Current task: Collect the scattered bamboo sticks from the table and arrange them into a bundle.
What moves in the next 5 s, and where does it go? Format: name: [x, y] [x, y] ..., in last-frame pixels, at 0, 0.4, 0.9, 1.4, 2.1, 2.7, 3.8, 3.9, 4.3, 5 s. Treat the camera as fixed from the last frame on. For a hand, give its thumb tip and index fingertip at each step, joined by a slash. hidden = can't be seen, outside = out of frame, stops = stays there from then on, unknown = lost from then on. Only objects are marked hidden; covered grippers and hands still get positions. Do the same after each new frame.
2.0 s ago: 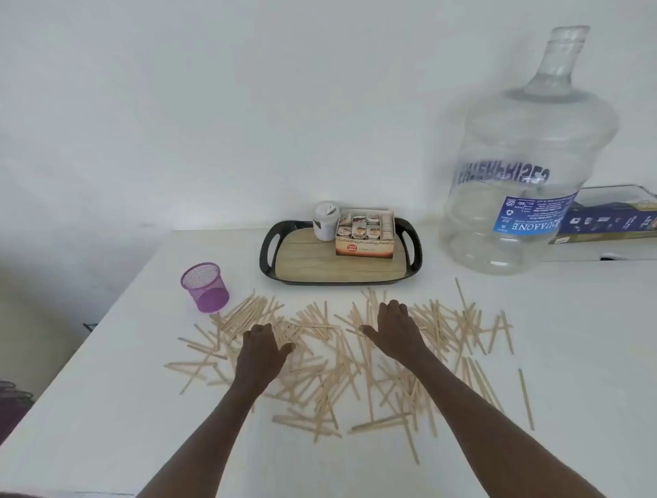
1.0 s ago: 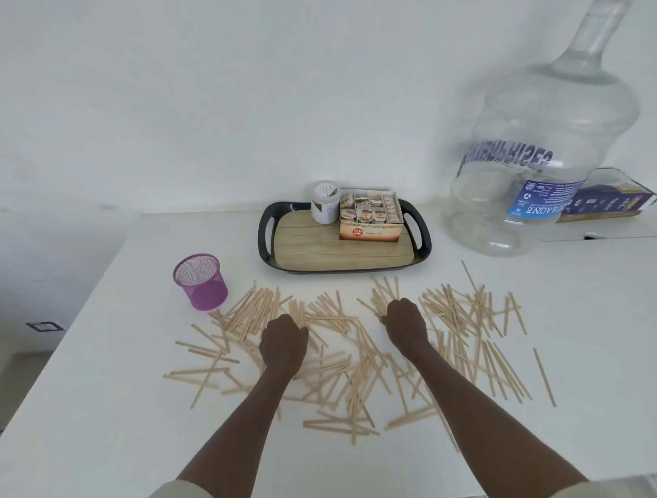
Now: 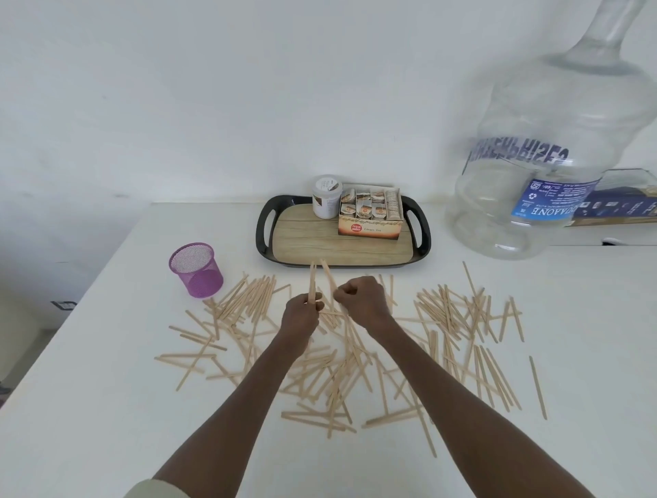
bundle of bamboo sticks: [320, 284] [324, 281] [311, 258] [319, 254] [284, 273] [236, 285] [202, 271] stops
bundle of bamboo sticks: hidden hidden hidden hidden hidden hidden [249, 292] [249, 292] [253, 293] [268, 293]
left hand: [310, 309]/[324, 303] [321, 282]/[344, 291] [317, 263]/[331, 272] [335, 235]/[339, 268] [300, 279]/[292, 299] [246, 287]/[233, 296] [234, 306]/[232, 296] [246, 304]/[235, 298] [250, 307]/[238, 302] [257, 317]/[263, 321]
right hand: [338, 297]/[342, 306] [330, 290]/[334, 307] [360, 281]/[337, 294] [360, 262]/[322, 264] [279, 263]/[276, 246] [240, 260]/[229, 268] [278, 256]/[277, 265] [292, 268]/[298, 275] [307, 316]/[327, 307] [337, 312]/[334, 316]

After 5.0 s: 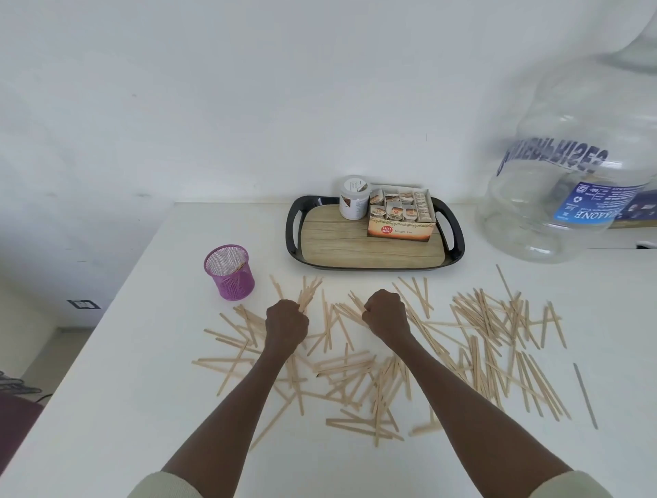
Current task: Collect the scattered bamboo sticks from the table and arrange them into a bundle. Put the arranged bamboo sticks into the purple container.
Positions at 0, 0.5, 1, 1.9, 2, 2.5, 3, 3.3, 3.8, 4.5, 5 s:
bundle of bamboo sticks: [305, 297] [355, 300] [354, 287] [376, 270] [370, 270] [367, 275] [338, 294] [323, 298] [263, 255] [230, 267] hidden
bundle of bamboo sticks: hidden hidden hidden hidden hidden hidden hidden hidden hidden [256, 326] [266, 335]
left hand: [295, 321]/[301, 325] [353, 320]/[365, 313] [361, 297]/[375, 304] [399, 258]/[397, 281] [398, 253]/[395, 288] [396, 270]/[389, 297] [358, 300]/[346, 315] [342, 307]/[326, 320] [278, 303]/[265, 300] [232, 323]/[244, 306] [246, 330]/[262, 321]
right hand: [376, 316]/[373, 321] [359, 308]/[354, 305] [373, 308]/[365, 314] [390, 273]/[374, 275] [395, 274]/[372, 276] [382, 273]/[367, 279] [338, 283]/[330, 270] [329, 293]/[321, 292] [285, 233]/[276, 233] [265, 250]/[259, 246] [333, 317]/[352, 310]

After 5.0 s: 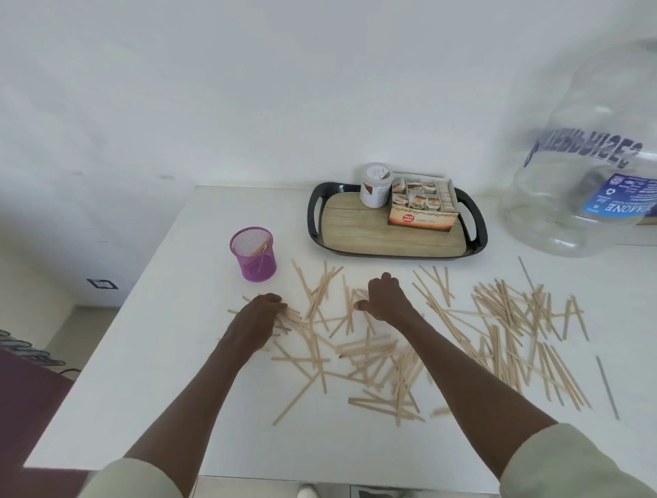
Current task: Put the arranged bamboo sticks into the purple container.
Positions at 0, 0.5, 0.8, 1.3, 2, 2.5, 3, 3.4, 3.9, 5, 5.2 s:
bundle of bamboo sticks: [289, 316] [303, 323] [309, 324] [313, 314] [383, 276] [400, 271] [383, 247] [407, 240] [409, 240] [341, 272] [319, 268]
left hand: [271, 311]/[286, 303] [295, 328]/[298, 325] [293, 326]/[297, 327] [298, 313]/[303, 318] [372, 286]/[387, 291] [399, 275]/[411, 271] [383, 250]/[396, 251] [423, 243]/[424, 243] [428, 230]/[425, 236] [339, 284]/[334, 289] [324, 280]/[318, 279]
right hand: [356, 302]/[374, 296] [362, 305]/[367, 302] [360, 307]/[368, 304] [386, 305]/[385, 306] [382, 275]/[381, 282] [404, 265]/[402, 264] [416, 268]/[414, 264] [418, 250]/[393, 241] [429, 252]/[399, 248] [346, 263]/[344, 261] [329, 254]/[327, 252]

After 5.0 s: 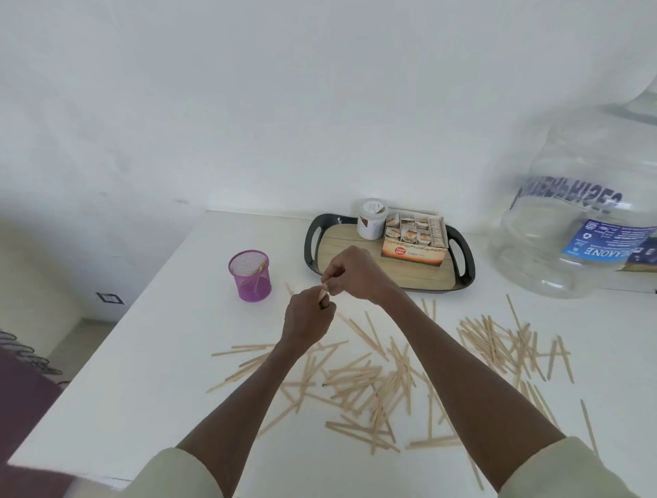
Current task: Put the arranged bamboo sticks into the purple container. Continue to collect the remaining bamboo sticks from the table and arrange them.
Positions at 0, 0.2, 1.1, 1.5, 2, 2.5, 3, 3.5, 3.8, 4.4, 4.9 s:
bundle of bamboo sticks: [323, 294] [304, 290] [250, 264] hidden hidden hidden hidden hidden hidden hidden hidden
bundle of bamboo sticks: hidden hidden hidden [311, 301] [327, 309] [328, 302] [337, 313] [343, 315] [363, 292] [350, 283] [387, 279]
left hand: [322, 306]/[316, 311] [310, 302]/[304, 301] [287, 311]/[279, 304] [318, 309]/[293, 309] [305, 318]/[310, 319] [317, 309]/[322, 311] [334, 323]/[346, 316] [341, 326]/[354, 315] [357, 294]/[368, 308] [352, 278]/[364, 280] [410, 263]/[403, 284]
right hand: [329, 286]/[327, 284] [314, 277]/[312, 275] [282, 243]/[286, 259] [373, 278]/[379, 292] [391, 327]/[419, 336] [389, 333]/[390, 326] [398, 334]/[399, 332] [391, 319]/[392, 322] [387, 310]/[387, 314] [399, 298]/[395, 315] [408, 287]/[382, 281]

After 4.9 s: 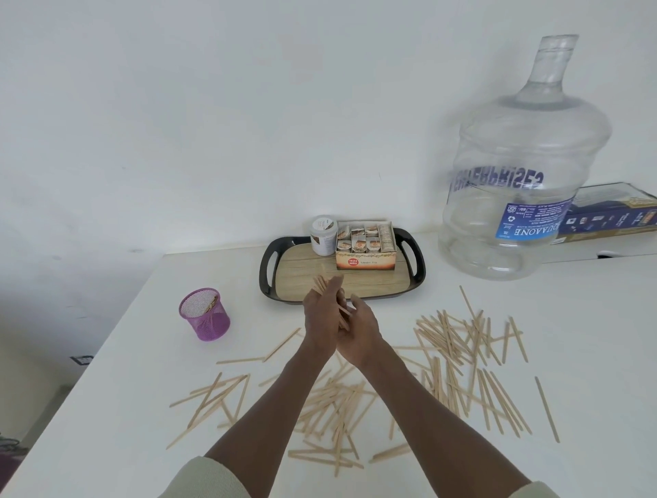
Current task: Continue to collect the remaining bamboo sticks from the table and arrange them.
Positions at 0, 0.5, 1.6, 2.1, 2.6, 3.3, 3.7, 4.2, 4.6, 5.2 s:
bundle of bamboo sticks: [328, 295] [324, 300] [264, 329] [223, 294] [206, 305] [205, 307] hidden hidden hidden hidden
bundle of bamboo sticks: hidden hidden hidden hidden hidden [323, 397] [323, 397] [323, 394] [326, 381] [320, 327]
left hand: [343, 276]/[340, 297] [345, 281]/[344, 299] [278, 326]/[271, 344] [233, 341]/[224, 340] [217, 376]/[207, 369] [218, 399]/[217, 385] [240, 384]/[228, 382] [245, 393]/[247, 384] [241, 381]/[247, 382] [281, 357]/[291, 342]
right hand: [351, 298]/[325, 297] [351, 298]/[320, 297] [264, 322]/[256, 322] [237, 276]/[232, 275] [210, 296]/[205, 288] [296, 324]/[296, 326] [355, 372]/[360, 349] [343, 396]/[323, 375] [346, 366]/[343, 371] [334, 334]/[339, 344]

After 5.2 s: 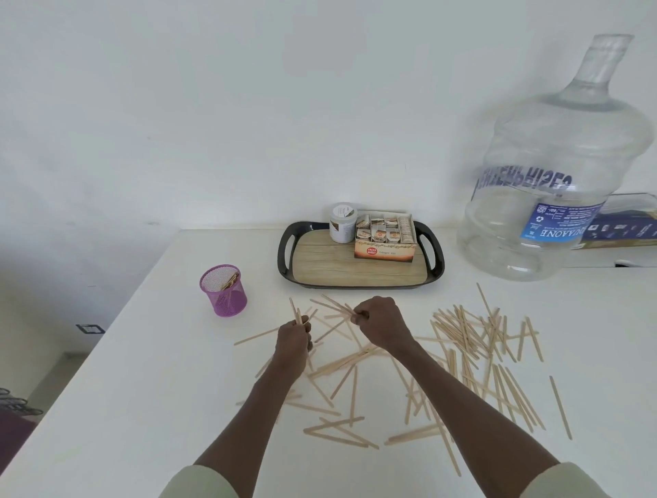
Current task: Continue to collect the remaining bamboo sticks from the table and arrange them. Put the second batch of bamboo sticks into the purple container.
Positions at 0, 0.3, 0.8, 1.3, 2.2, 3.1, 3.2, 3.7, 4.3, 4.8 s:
bundle of bamboo sticks: [341, 311] [332, 303] [326, 293] [320, 284] [335, 275] [313, 289] [316, 294] [299, 304] [264, 284] [227, 280]
left hand: [300, 337]/[311, 323] [321, 298]/[343, 315] [330, 294]/[349, 307] [326, 285]/[337, 284] [362, 262]/[355, 285] [332, 296]/[320, 309] [327, 298]/[320, 313] [302, 313]/[299, 324] [262, 323]/[257, 315] [241, 335]/[248, 327]
right hand: [356, 318]/[361, 328] [350, 317]/[353, 327] [342, 308]/[340, 319] [357, 299]/[347, 311] [362, 277]/[328, 276] [320, 269]/[317, 274] [312, 286]/[310, 284] [302, 303]/[294, 301] [281, 268]/[273, 267] [243, 260]/[234, 262]

